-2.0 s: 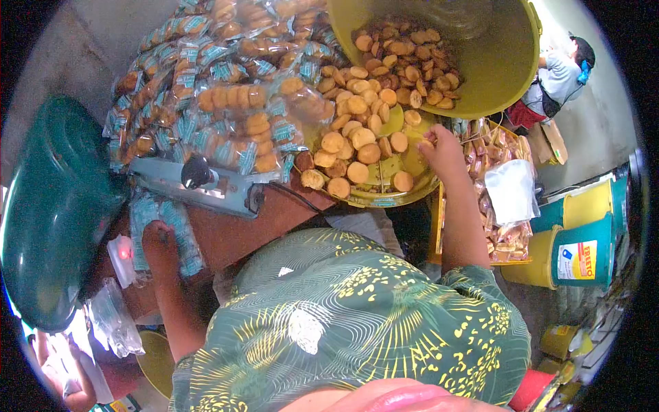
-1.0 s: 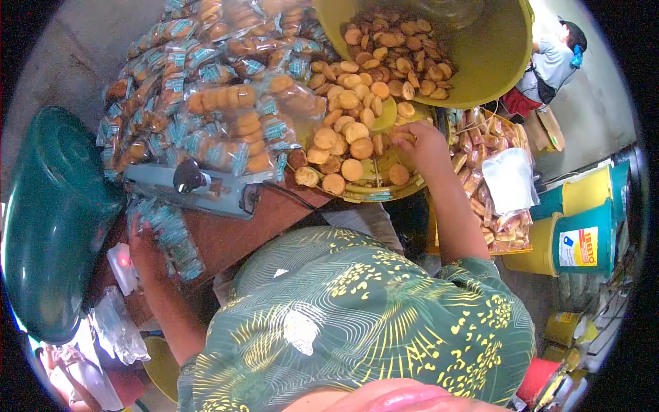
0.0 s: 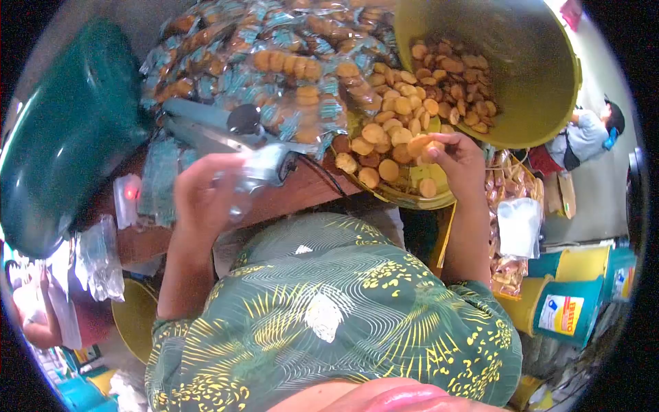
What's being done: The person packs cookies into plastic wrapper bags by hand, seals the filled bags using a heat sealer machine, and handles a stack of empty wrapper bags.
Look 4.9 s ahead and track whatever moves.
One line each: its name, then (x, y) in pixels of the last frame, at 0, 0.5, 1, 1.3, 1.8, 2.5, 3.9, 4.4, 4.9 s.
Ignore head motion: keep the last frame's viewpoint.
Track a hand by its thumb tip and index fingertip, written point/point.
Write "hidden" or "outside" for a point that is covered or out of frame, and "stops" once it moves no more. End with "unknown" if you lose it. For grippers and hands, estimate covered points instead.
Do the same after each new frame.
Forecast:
clear wrapper bag with teal print: (252, 175) (312, 185) (305, 191) (322, 192) (336, 190) (329, 197) (331, 176) stops
round golden cookie: (421, 147) (341, 168) (318, 168) (326, 181) (336, 187) hidden hidden hidden hidden
round golden cookie: hidden hidden hidden hidden (430, 159) (342, 170) hidden hidden hidden
round golden cookie: hidden hidden hidden hidden hidden hidden (351, 152) (344, 161) (338, 172)
left hand: (239, 163)/(241, 158) (315, 199)/(317, 165) (333, 199)/(322, 148) (339, 207)/(340, 172) (343, 213)/(349, 184) (343, 213)/(344, 178) (346, 195)/(347, 158) (340, 197)/(339, 162) (342, 199)/(346, 171)
right hand: (428, 151)/(433, 139) (334, 182)/(341, 161) (317, 182)/(322, 170) (329, 170)/(337, 164) (430, 161)/(431, 148) (359, 145)/(362, 139) (365, 151)/(366, 138) (359, 156)/(360, 145) (350, 158)/(351, 147)

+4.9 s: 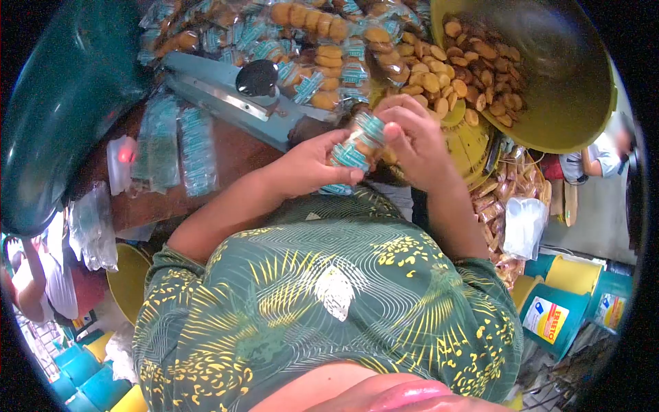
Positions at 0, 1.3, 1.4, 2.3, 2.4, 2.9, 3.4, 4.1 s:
right hand: (378, 134)/(381, 121) (440, 148)/(453, 133) (442, 148)/(454, 137) (435, 142)/(450, 120) (435, 142)/(452, 122) (439, 139)/(449, 121) (440, 136)/(457, 128) (435, 140)/(453, 126)

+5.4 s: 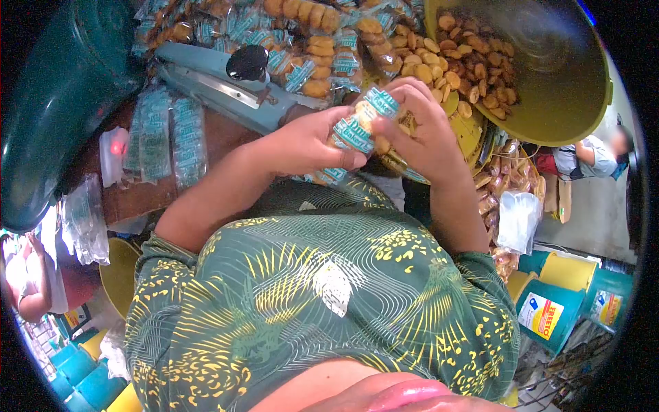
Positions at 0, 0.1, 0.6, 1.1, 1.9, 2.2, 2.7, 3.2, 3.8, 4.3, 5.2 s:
clear wrapper bag with teal print: (354, 132) (358, 133) (358, 139) (348, 135) (346, 111) (334, 110) (330, 163) (275, 119) (234, 108) (232, 115) hidden
round golden cookie: (369, 113) (370, 123) (367, 131) hidden hidden hidden hidden hidden hidden hidden hidden
left hand: (363, 165)/(369, 125) (369, 165)/(377, 130) (365, 167)/(373, 132) (362, 163)/(365, 124) (317, 123)/(322, 75) (315, 133)/(316, 93) (240, 100)/(303, 94) (267, 132)/(266, 105) (226, 114)/(234, 95) (222, 113)/(228, 98) (117, 42)/(124, 25)
right hand: (382, 113)/(386, 99) (385, 114)/(388, 99) (411, 128)/(409, 114) (378, 103)/(375, 87) (399, 81)/(403, 81) (384, 91)/(390, 89) (377, 136)/(418, 39) (320, 67)/(324, 36) (281, 63)/(248, 30) (279, 67)/(248, 49) (430, 99)/(437, 84)

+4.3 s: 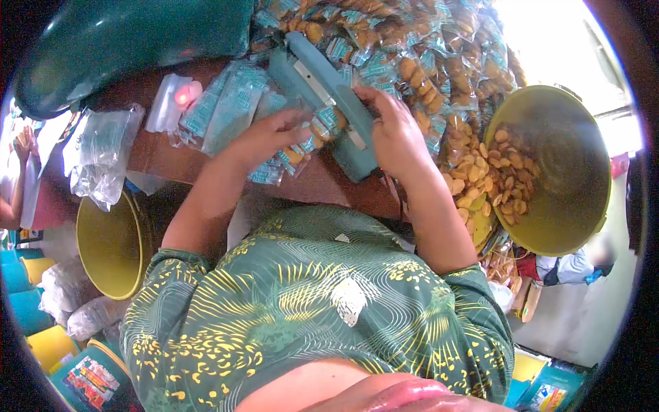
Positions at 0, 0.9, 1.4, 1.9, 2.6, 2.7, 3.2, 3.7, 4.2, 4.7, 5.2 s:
clear wrapper bag with teal print: hidden hidden hidden hidden (190, 113) (187, 115) (192, 107) (436, 190) (438, 209) (417, 214) (431, 219)
round golden cookie: hidden hidden hidden hidden hidden hidden hidden hidden hidden (462, 208) (435, 215)
left hand: (310, 132)/(311, 118) (283, 5)/outside (249, 108)/(244, 97) (262, 113)/(260, 102) (250, 105)/(246, 91) (244, 95)/(237, 82) (218, 86)/(217, 80) (389, 230)/(388, 229) (435, 218)/(432, 191) (413, 202)/(416, 195) (413, 215)/(425, 199)
right hand: (381, 122)/(364, 91) (465, 193)/(475, 183) (460, 206)/(475, 192) (457, 199)/(465, 192) (470, 194)/(480, 188) (469, 196)/(479, 189) (469, 200)/(478, 189) (449, 236)/(417, 187) (447, 203)/(447, 203) (466, 206)/(470, 202) (443, 222)/(447, 210)

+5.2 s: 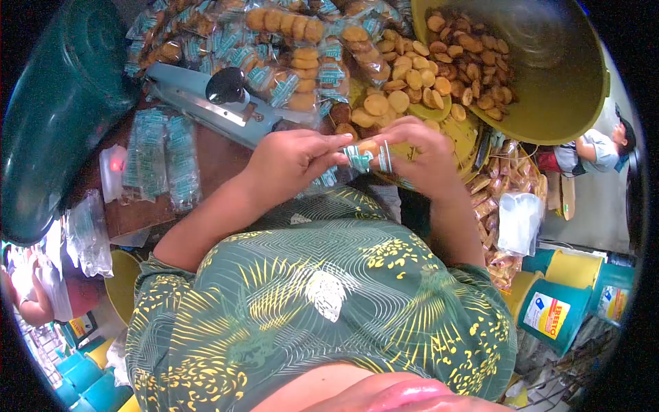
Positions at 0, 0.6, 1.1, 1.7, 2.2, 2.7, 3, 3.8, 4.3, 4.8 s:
clear wrapper bag with teal print: (352, 161) (320, 153) (328, 155) (313, 161) (314, 161) (305, 164) (310, 161) (314, 139) (315, 141) (313, 148)
round golden cookie: (368, 150) (322, 151) (327, 159) hidden hidden hidden hidden hidden hidden hidden
round golden cookie: hidden (374, 103) (369, 118) (327, 148) hidden hidden hidden hidden hidden hidden
round golden cookie: hidden hidden hidden hidden (359, 108) (320, 148) (318, 150) hidden hidden hidden
round golden cookie: hidden hidden hidden hidden hidden hidden (393, 115) (328, 126) (324, 136) hidden
round golden cookie: hidden hidden hidden hidden hidden hidden hidden hidden (398, 114) (345, 117)
left hand: (338, 163)/(346, 139) (330, 172)/(338, 152) (332, 177)/(339, 154) (332, 183)/(339, 144) (327, 184)/(335, 143) (332, 180)/(339, 147) (326, 185)/(335, 143) (340, 157)/(344, 116) (325, 174)/(335, 140) (330, 183)/(336, 148)
right hand: (381, 155)/(382, 139) (372, 104)/(377, 97) (373, 121)/(377, 107) (341, 133)/(340, 111) (362, 107)/(366, 97) (321, 141)/(326, 129) (396, 117)/(397, 102) (335, 111)/(347, 98) (399, 114)/(407, 104) (344, 120)/(348, 108)

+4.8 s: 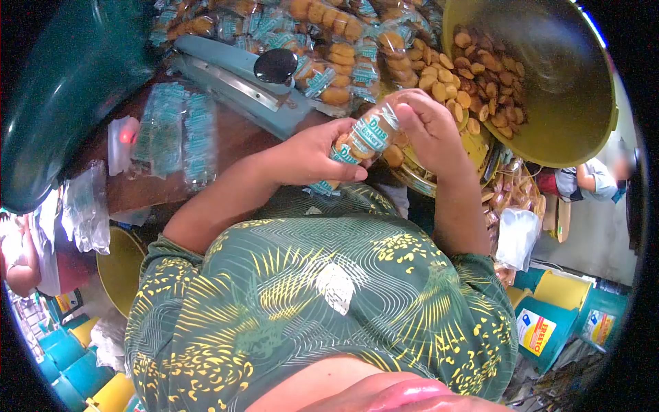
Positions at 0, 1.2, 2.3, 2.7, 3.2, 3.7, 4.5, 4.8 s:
clear wrapper bag with teal print: (360, 142) (263, 119) (239, 127) (278, 156) hidden hidden hidden hidden
clear wrapper bag with teal print: hidden hidden hidden hidden (175, 122) (185, 112) (352, 164) (352, 155)
blue heat sealer with black knob: (243, 85) (243, 85) (238, 79) (251, 69) stops
left hand: (368, 178)/(372, 145) (257, 126)/(261, 106) (257, 93)/(252, 90) (266, 176)/(262, 141) (206, 119)/(197, 111) (178, 105)/(179, 100) (350, 161)/(344, 153) (350, 147)/(338, 138)
right hand: (386, 120)/(391, 109) (315, 58)/(316, 26) (279, 77)/(255, 63) (322, 104)/(320, 70) (438, 134)/(440, 110) (369, 165)/(364, 139) (377, 126)/(381, 130) (375, 127)/(378, 125)

